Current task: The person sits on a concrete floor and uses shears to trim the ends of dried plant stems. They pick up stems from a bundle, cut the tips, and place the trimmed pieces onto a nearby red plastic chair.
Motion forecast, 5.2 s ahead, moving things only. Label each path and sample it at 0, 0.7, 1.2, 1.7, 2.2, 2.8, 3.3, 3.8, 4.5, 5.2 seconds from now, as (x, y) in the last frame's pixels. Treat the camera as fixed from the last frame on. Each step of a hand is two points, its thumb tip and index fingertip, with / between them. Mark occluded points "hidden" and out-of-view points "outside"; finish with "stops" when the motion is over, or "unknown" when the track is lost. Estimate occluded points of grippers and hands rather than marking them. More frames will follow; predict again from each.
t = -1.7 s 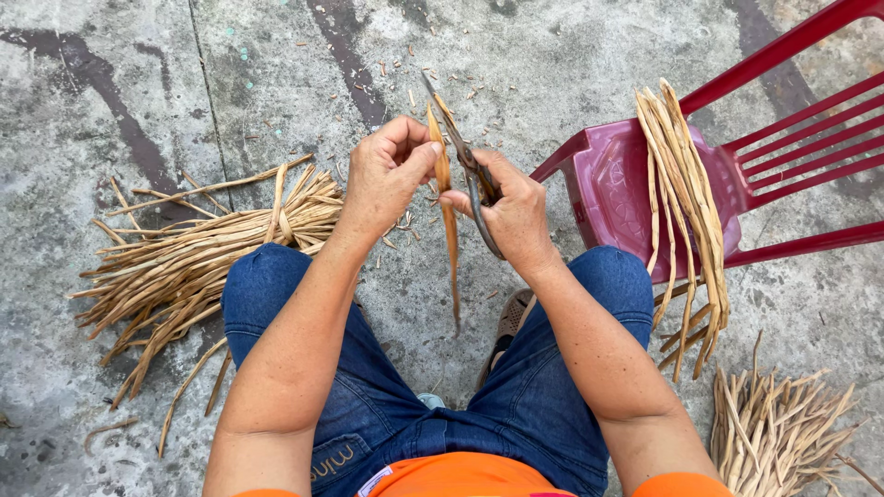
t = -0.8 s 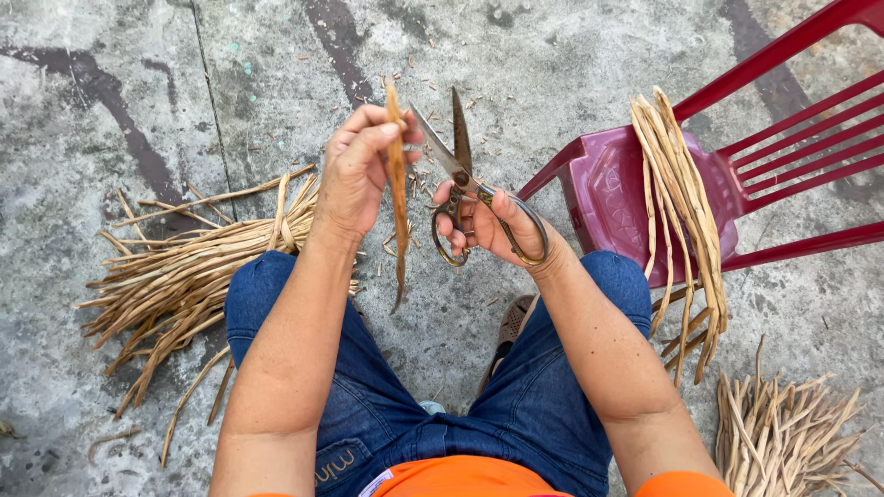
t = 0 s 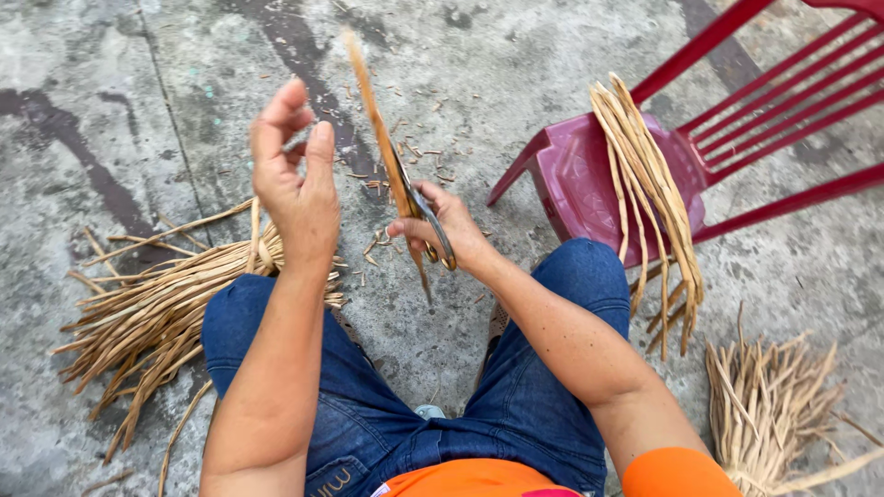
metal shears: (418, 208) (593, 163) (688, 138) (502, 153) (433, 190) (440, 174) (488, 130) (479, 134) (479, 148) (427, 168)
dried plant stem: (391, 166) (842, 259) (656, 141) hidden hidden hidden hidden hidden hidden hidden
dried plant stem with curved tip: (191, 407) (191, 407) (191, 407) (191, 407) (217, 361) (255, 236) (389, 227) (451, 233) (429, 221) (416, 253)
right hand: (398, 222)/(401, 195) (818, 67)/(849, 37) (681, 154)/(696, 139) (502, 175)/(506, 143) (433, 224)/(435, 187) (432, 209)/(437, 171) (461, 158)/(465, 132) (453, 175)/(465, 139) (447, 186)/(466, 134) (406, 215)/(432, 150)

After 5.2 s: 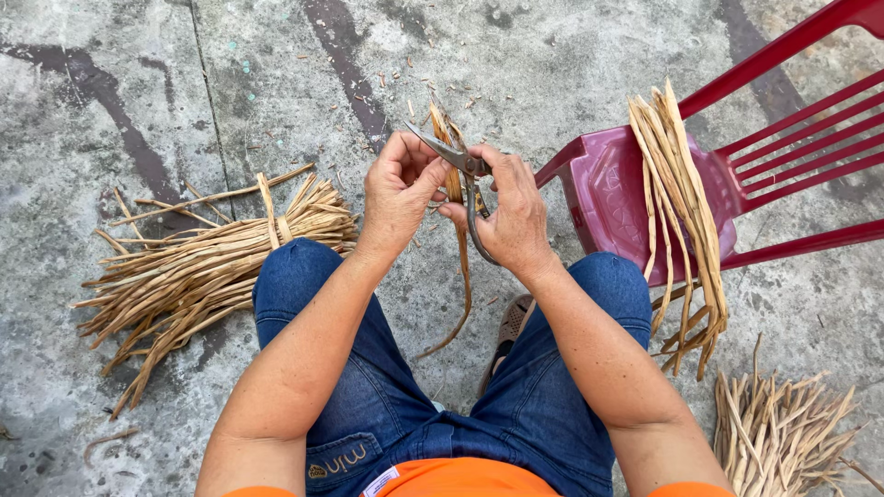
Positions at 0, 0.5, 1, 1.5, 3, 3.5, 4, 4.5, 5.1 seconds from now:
metal shears: (467, 164) (467, 167) (467, 172) (467, 170) (472, 187) (868, 116) (720, 208) (711, 163) (444, 213)
dried plant stem with curved tip: (463, 248) (466, 254) (463, 254) (459, 250) (359, 159) (862, 54) (704, 237) hidden hidden
left hand: (447, 158)/(436, 158) (446, 160)/(434, 164) (445, 160)/(437, 161) (448, 165)/(438, 165) (206, 113)/(209, 87) (277, 109)/(249, 79) (328, 120)/(305, 90) (230, 155)/(218, 142) (296, 264)/(281, 260)
right hand: (439, 209)/(474, 147) (437, 213)/(473, 150) (440, 220)/(472, 162) (442, 217)/(474, 164) (458, 212)/(464, 180) (817, 95)/(843, 73) (716, 221)/(725, 217) (689, 191)/(716, 174) (444, 241)/(451, 206)

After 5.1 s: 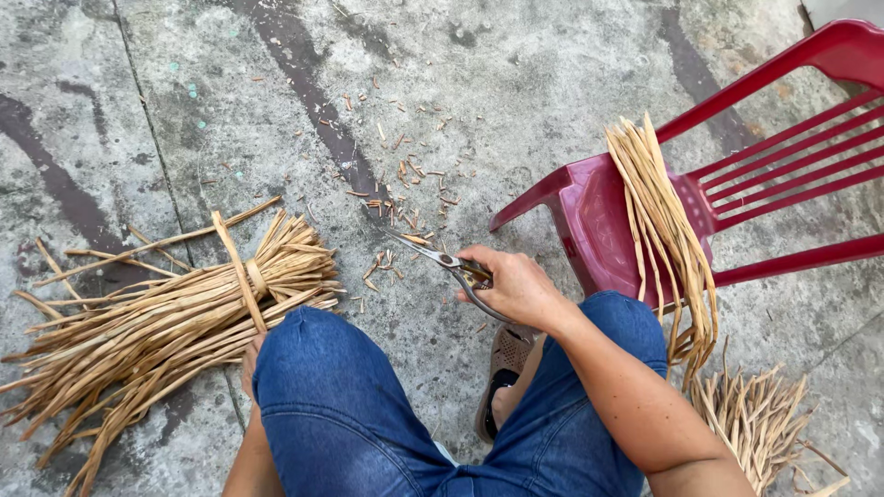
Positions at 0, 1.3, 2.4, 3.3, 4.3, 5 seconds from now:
metal shears: (452, 264) (590, 159) (525, 204) (500, 220) stops
long brownish dried stem: (251, 304) (484, 245) (523, 297) (520, 318) (503, 322) (527, 309)
left hand: (278, 317)/(259, 314) (400, 289)/(404, 268) (476, 201)/(469, 192) (466, 204)/(454, 189) stops
right hand: (455, 294)/(457, 255) (539, 175)/(551, 155) (491, 246)/(510, 194) (469, 264)/(512, 207) (468, 271)/(496, 220) (461, 274)/(501, 207)

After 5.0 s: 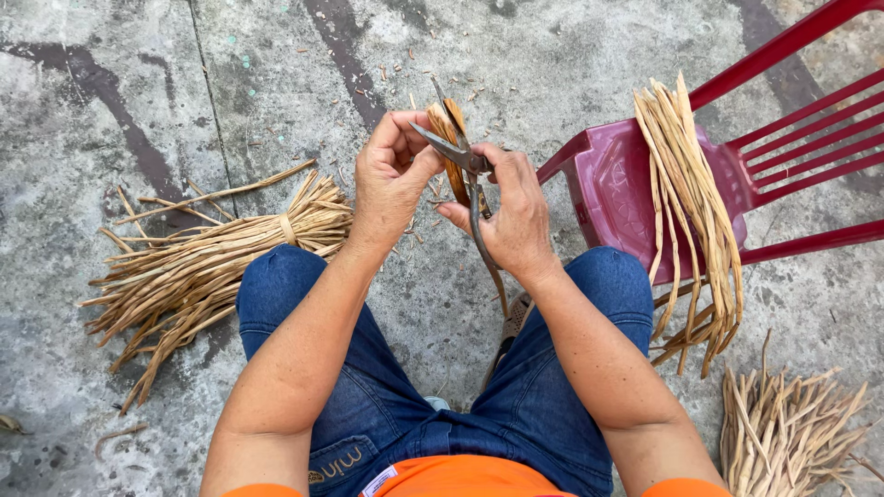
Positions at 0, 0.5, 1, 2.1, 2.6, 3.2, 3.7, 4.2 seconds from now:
metal shears: (470, 162) (466, 163) (465, 161) (434, 205) (486, 155) (811, 128) (735, 126) (469, 203)
long brownish dried stem: (477, 235) (477, 250) (469, 251) (438, 232) (443, 125) (784, 87) (710, 177) (659, 171)
left hand: (438, 146)/(432, 126) (434, 141)/(430, 127) (440, 152)/(435, 140) (387, 125)/(385, 101) (221, 103)/(250, 70) (340, 113)/(348, 107) (371, 107)/(377, 99) (193, 124)/(207, 133)
right hand: (437, 211)/(477, 147) (437, 213)/(474, 156) (436, 208)/(474, 153) (421, 236)/(425, 201) (458, 181)/(474, 142) (815, 156)/(820, 146) (699, 157)/(734, 138) (462, 232)/(458, 206)

